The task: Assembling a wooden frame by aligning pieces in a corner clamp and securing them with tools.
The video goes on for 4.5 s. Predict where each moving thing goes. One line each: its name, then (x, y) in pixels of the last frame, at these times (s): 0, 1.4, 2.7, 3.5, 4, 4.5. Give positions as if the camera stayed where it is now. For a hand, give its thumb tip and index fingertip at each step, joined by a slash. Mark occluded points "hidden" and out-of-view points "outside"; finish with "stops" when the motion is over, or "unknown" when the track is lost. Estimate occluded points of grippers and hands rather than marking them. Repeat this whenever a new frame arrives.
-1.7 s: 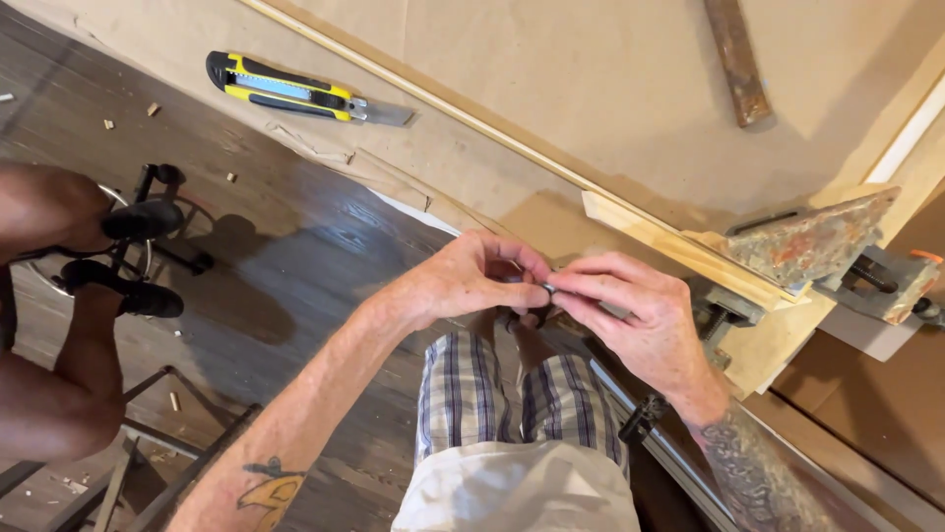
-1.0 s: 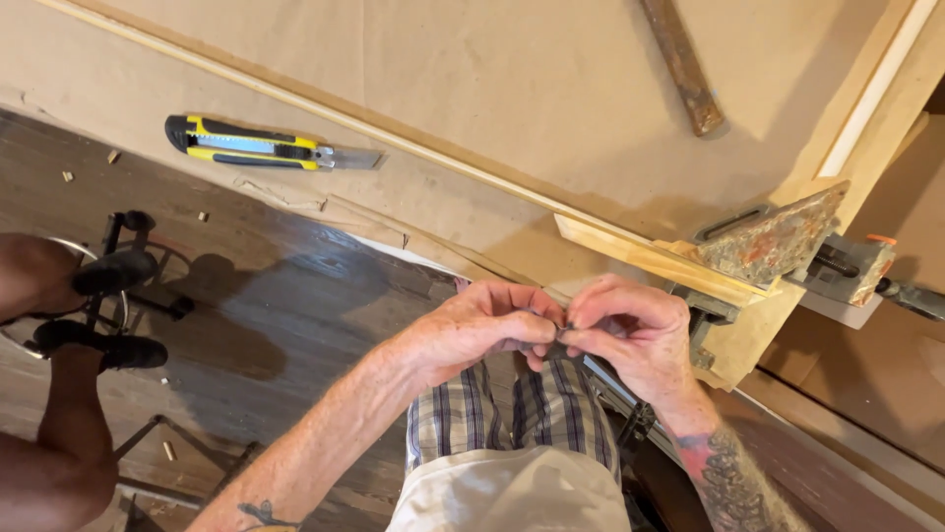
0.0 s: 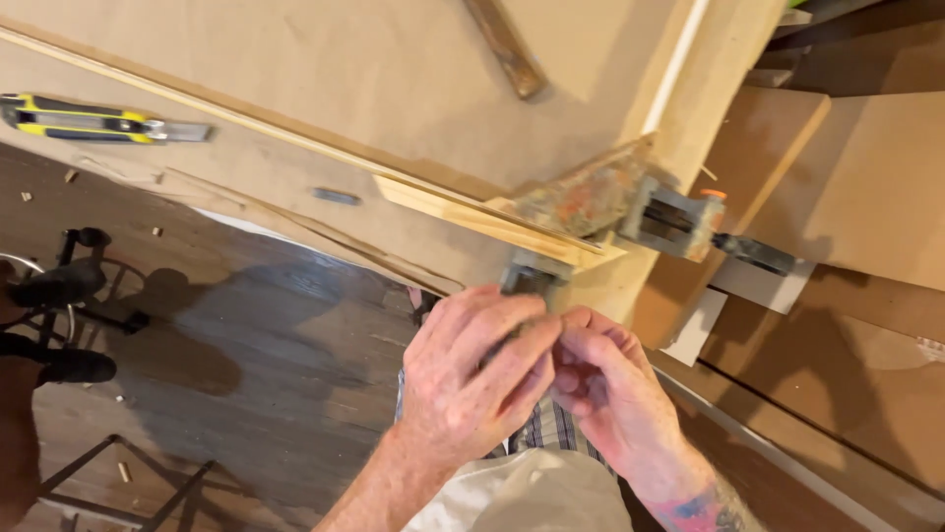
small metal frame nail: (558, 321) (595, 245) (599, 244) (600, 241) hidden hidden
left hand: (541, 335)/(554, 327) (579, 235)/(578, 258) (582, 236)/(588, 254) (585, 235)/(590, 249) (583, 239)/(591, 247) (588, 244)/(594, 254)
right hand: (562, 332)/(567, 356) (611, 250)/(608, 235) (609, 244)/(604, 232) (610, 246)/(606, 232) (631, 251)/(628, 240) (750, 112)/(671, 62)

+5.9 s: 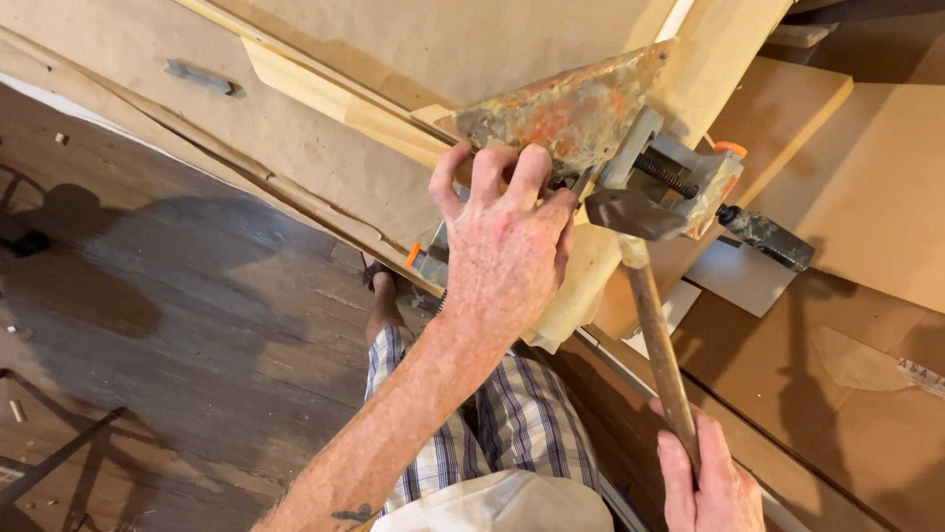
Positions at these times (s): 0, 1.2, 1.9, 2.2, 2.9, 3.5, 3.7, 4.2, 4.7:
wooden-handled hammer: (650, 310) (645, 312) (710, 329) (653, 306) (766, 324) (718, 318) (652, 305) (772, 329) (637, 291)
left hand: (556, 212)/(553, 212) (549, 210)/(551, 214) (570, 237)/(578, 98) (559, 242)/(579, 103) (559, 242)/(575, 107) (561, 237)/(578, 102) (564, 241)/(578, 104) (562, 240)/(578, 104) (556, 242)/(582, 102)
right hand: (667, 438)/(663, 406) (665, 438)/(659, 402) (703, 470)/(689, 430) (667, 438)/(660, 402) (702, 462)/(686, 424) (687, 443)/(674, 409) (667, 435)/(659, 403) (709, 456)/(690, 420) (662, 419)/(655, 399)

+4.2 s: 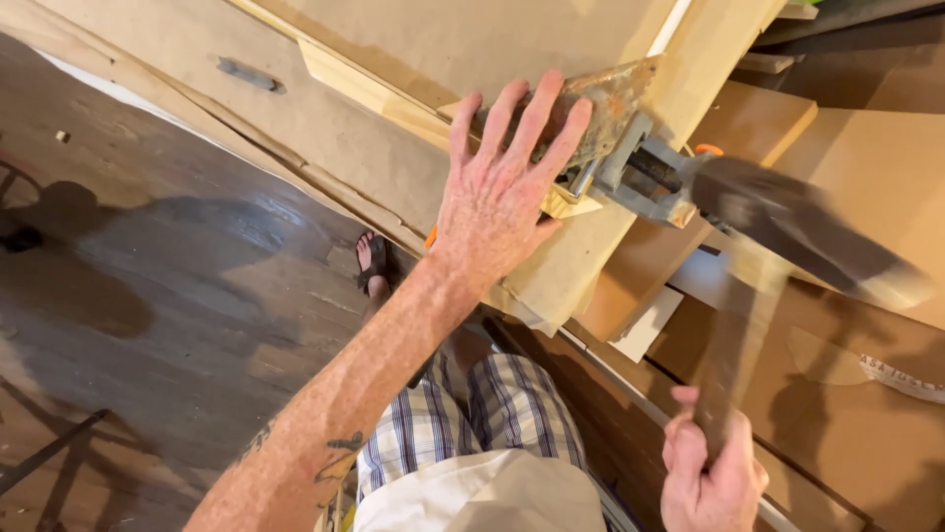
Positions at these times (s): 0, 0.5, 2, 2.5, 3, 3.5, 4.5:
wooden-handled hammer: (744, 310) (630, 281) outside stops
black clamp screw handle: hidden hidden (450, 321) (444, 314) (439, 303) (435, 311) (426, 365)
black clamp screw handle: (749, 238) (749, 238) (696, 224) (682, 212) (680, 219) (678, 216) (730, 245)
left hand: (563, 231)/(581, 109) (557, 233)/(584, 107) (483, 323)/(460, 358) (465, 312)/(448, 342) (451, 307)/(436, 336) (451, 318)/(436, 351) (438, 368)/(427, 361)
right hand: (691, 422)/(675, 393) (650, 393)/(643, 377) (668, 244)/(709, 256) (674, 233)/(687, 244) (677, 235)/(687, 241) (685, 226)/(700, 219) (748, 225)/(718, 254)

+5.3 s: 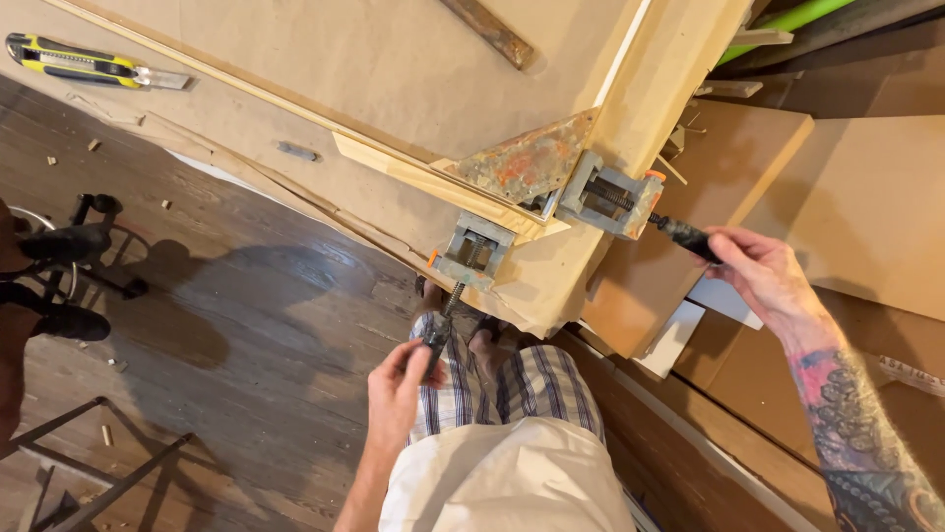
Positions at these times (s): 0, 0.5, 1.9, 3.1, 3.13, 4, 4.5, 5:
gold wooden picture frame: (266, 96) (266, 96) (266, 96) outside outside outside hidden hidden
paint-stained triangular plate: (532, 163) (532, 163) (531, 131) (472, 102) stops
left hand: (426, 353)/(429, 348) (447, 360)/(419, 348) (528, 177)/(512, 88) (480, 132)/(487, 110) (481, 124)/(486, 104) outside unknown
right hand: (711, 244)/(700, 237) (717, 232)/(696, 257) (714, 223)/(729, 203) (551, 200)/(623, 85) (554, 191)/(627, 77) outside/(918, 24) unknown

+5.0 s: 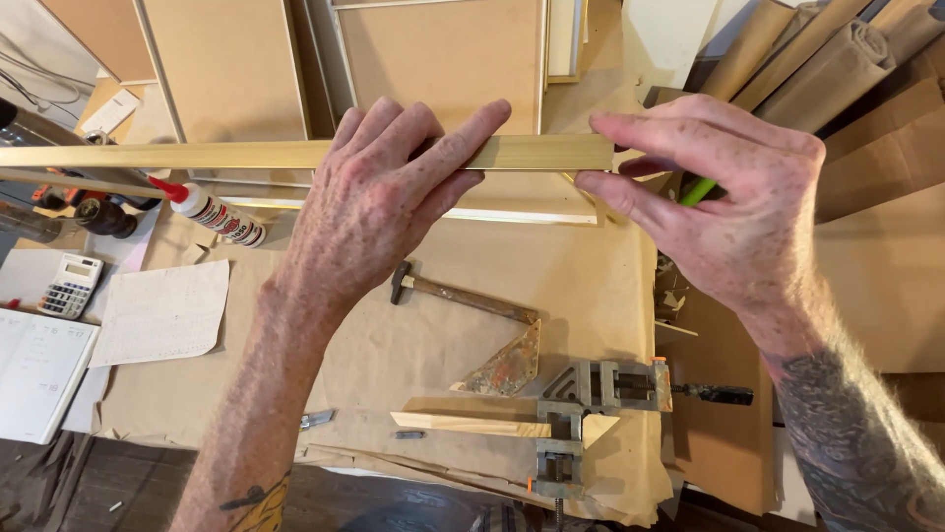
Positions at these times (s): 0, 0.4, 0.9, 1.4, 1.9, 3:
gold wooden picture frame: (273, 154) (271, 156) (270, 155) (260, 162) (270, 173) (285, 223)
right hand: (576, 180)/(601, 129) (726, 118)/(748, 55) (786, 180)/(775, 140) (760, 216)/(752, 229) (581, 181)/(644, 99) (549, 159)/(543, 123)

